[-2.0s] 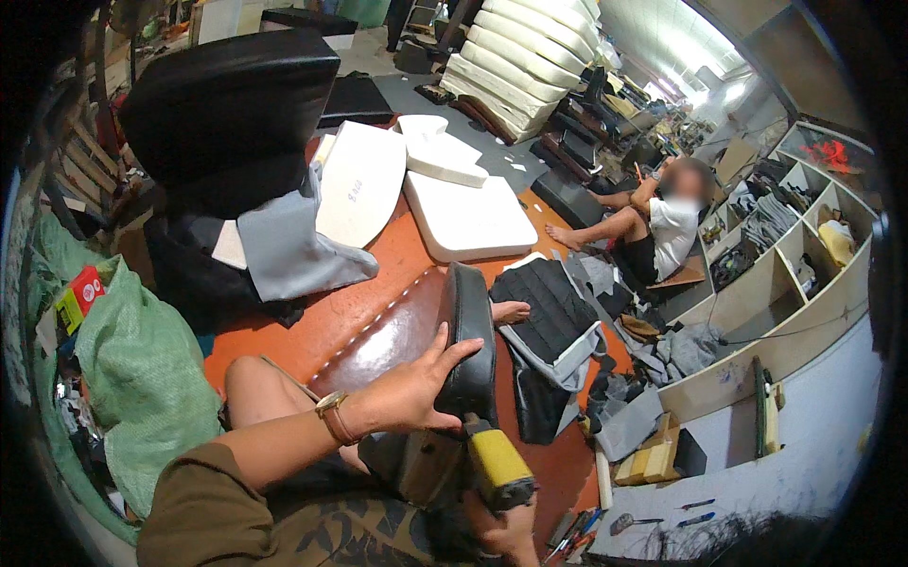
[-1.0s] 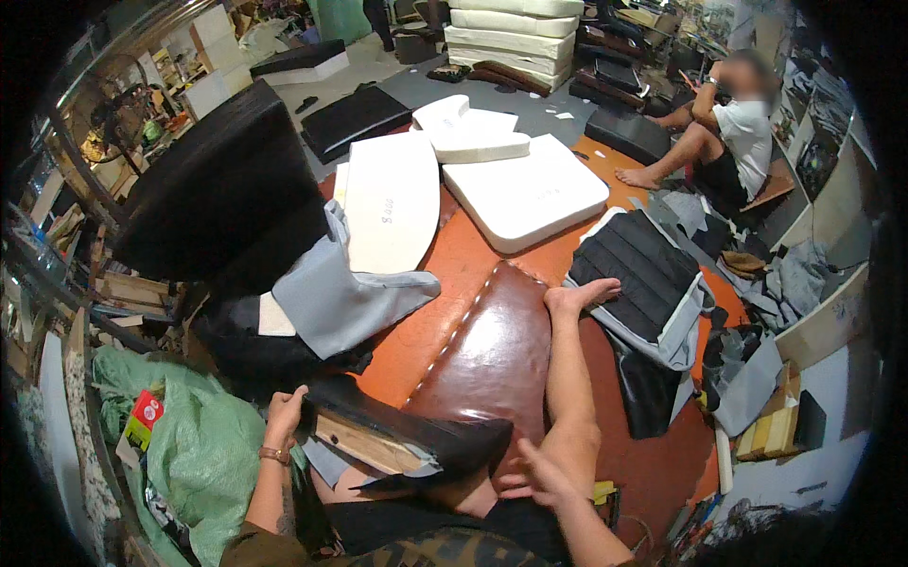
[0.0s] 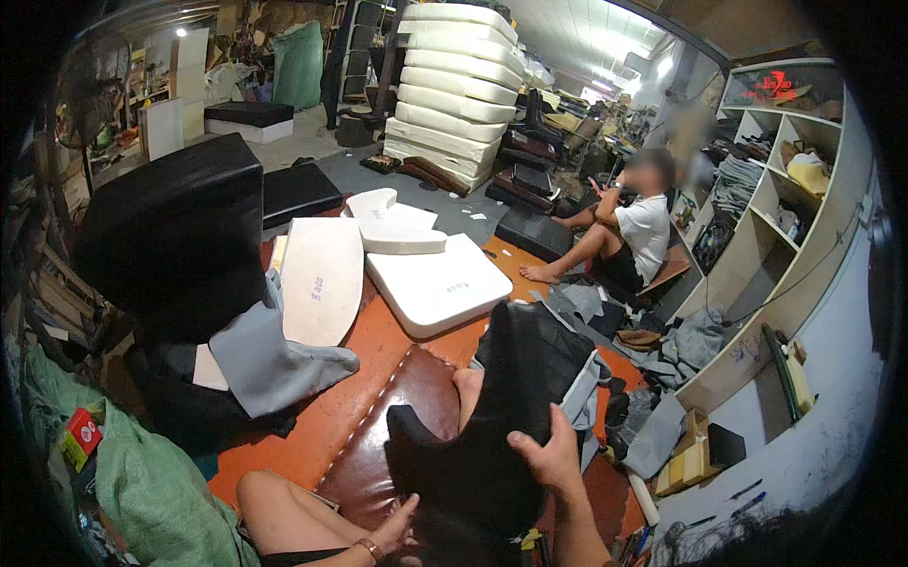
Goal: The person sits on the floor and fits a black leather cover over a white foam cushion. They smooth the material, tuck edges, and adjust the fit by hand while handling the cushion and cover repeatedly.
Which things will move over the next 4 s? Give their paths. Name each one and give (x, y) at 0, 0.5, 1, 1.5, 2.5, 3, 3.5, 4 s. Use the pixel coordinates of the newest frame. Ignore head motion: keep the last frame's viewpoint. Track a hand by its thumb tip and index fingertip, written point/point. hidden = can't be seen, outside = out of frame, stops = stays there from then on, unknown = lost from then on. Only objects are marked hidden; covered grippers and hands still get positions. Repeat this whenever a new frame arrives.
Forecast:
black leather-covered curved cushion: (480, 454) (398, 439) (400, 473) (412, 496) (393, 498) (410, 484) (459, 392) (464, 378)
left hand: (415, 497)/(419, 502) (384, 384)/(381, 365) (373, 381)/(364, 380) (369, 373)/(366, 392) (344, 433)/(336, 415) (426, 514)/(395, 486) (454, 399)/(433, 382) (463, 426)/(463, 395)
right hand: (513, 437)/(540, 404) (387, 496)/(432, 454) (362, 515)/(403, 470) (358, 453)/(407, 373) outside/(427, 534) outside/(545, 550) (472, 471)/(488, 432) (495, 399)/(498, 378)

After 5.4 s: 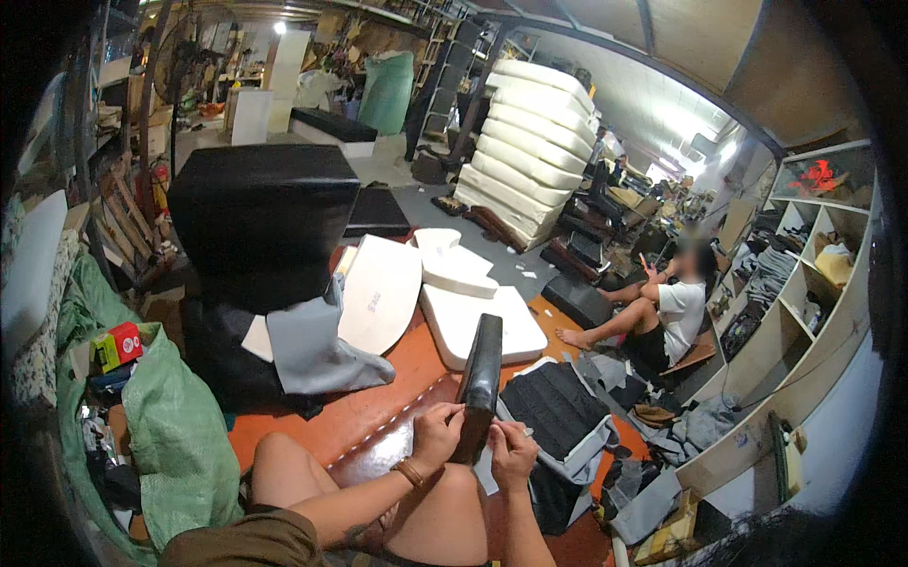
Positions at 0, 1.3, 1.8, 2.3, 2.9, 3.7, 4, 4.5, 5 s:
black leather-covered curved cushion: (478, 390) (505, 399) (500, 403) (473, 401) (503, 483) (491, 486) (489, 483) (499, 456) (493, 430)
left hand: (459, 415)/(461, 407) (511, 433)/(494, 427) (504, 438)/(491, 435) (504, 443)/(495, 440) (544, 526)/(544, 522) (534, 529)/(535, 521) (528, 532)/(530, 525) (533, 503)/(532, 494) (525, 497)/(513, 491)
right hand: (496, 429)/(497, 419) (512, 443)/(520, 432) (519, 451)/(533, 449) (519, 454)/(522, 444) (547, 369)/(564, 391) (545, 417)/(555, 431) (539, 457)/(553, 462) (535, 449)/(560, 454) (521, 429)/(551, 420)

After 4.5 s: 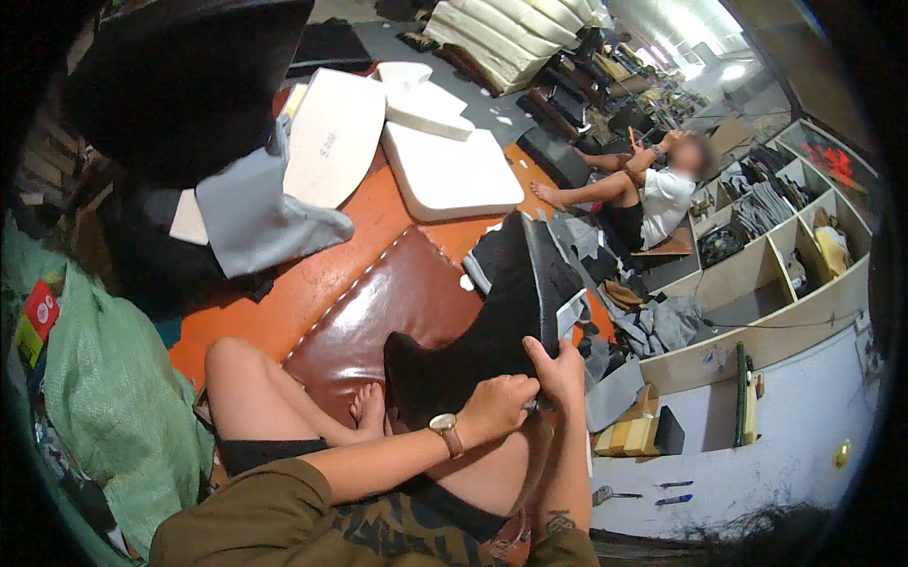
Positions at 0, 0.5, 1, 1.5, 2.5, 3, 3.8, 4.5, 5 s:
black leather-covered curved cushion: (485, 347) (480, 315) (413, 312) (329, 307) (340, 355) (354, 354) (366, 355) (362, 355) (352, 366)
left hand: (524, 408)/(524, 399) (515, 400)/(502, 392) (361, 359)/(356, 289) (294, 396)/(288, 389) (321, 445)/(300, 400) (339, 400)/(305, 355) (335, 390)/(305, 344) (315, 388)/(288, 351) (290, 309)/(292, 317)
right hand: (528, 343)/(551, 348) (514, 318)/(543, 305) (466, 330)/(473, 263) (359, 286)/(376, 250) (313, 326)/(322, 313) (315, 323)/(316, 317) (308, 308)/(311, 310) stops

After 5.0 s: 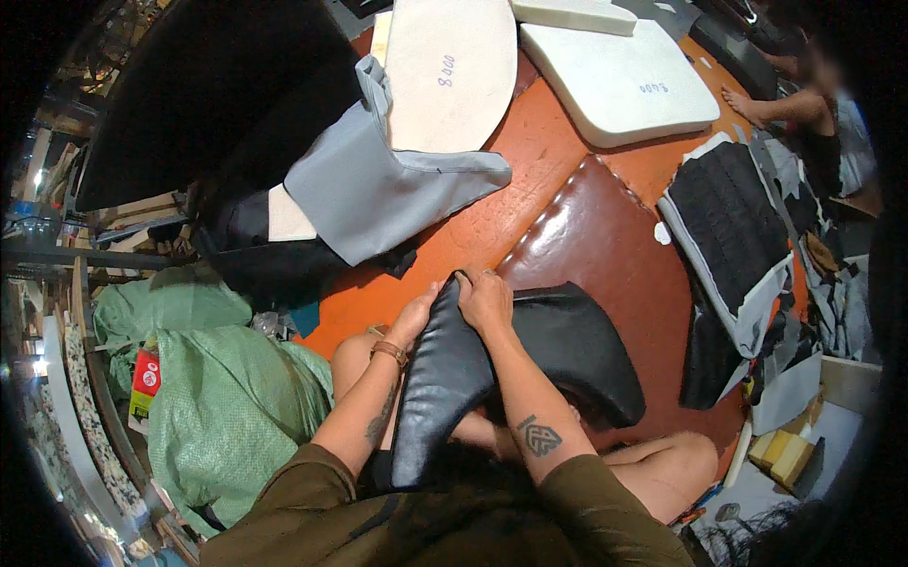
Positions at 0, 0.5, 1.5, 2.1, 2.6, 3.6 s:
black leather-covered curved cushion: (514, 347) (504, 411) (504, 449) (587, 399) (620, 317) (606, 372)
left hand: (437, 283)/(444, 284) (529, 371)/(560, 275) (527, 433)/(538, 379) (532, 450)/(576, 360) (612, 264)/(650, 248) (685, 271)/(670, 265)
right hand: (461, 275)/(465, 273) (564, 337)/(565, 321) (560, 409)/(574, 385) (639, 383)/(648, 372) (715, 464)/(715, 460) (677, 499)/(682, 497)

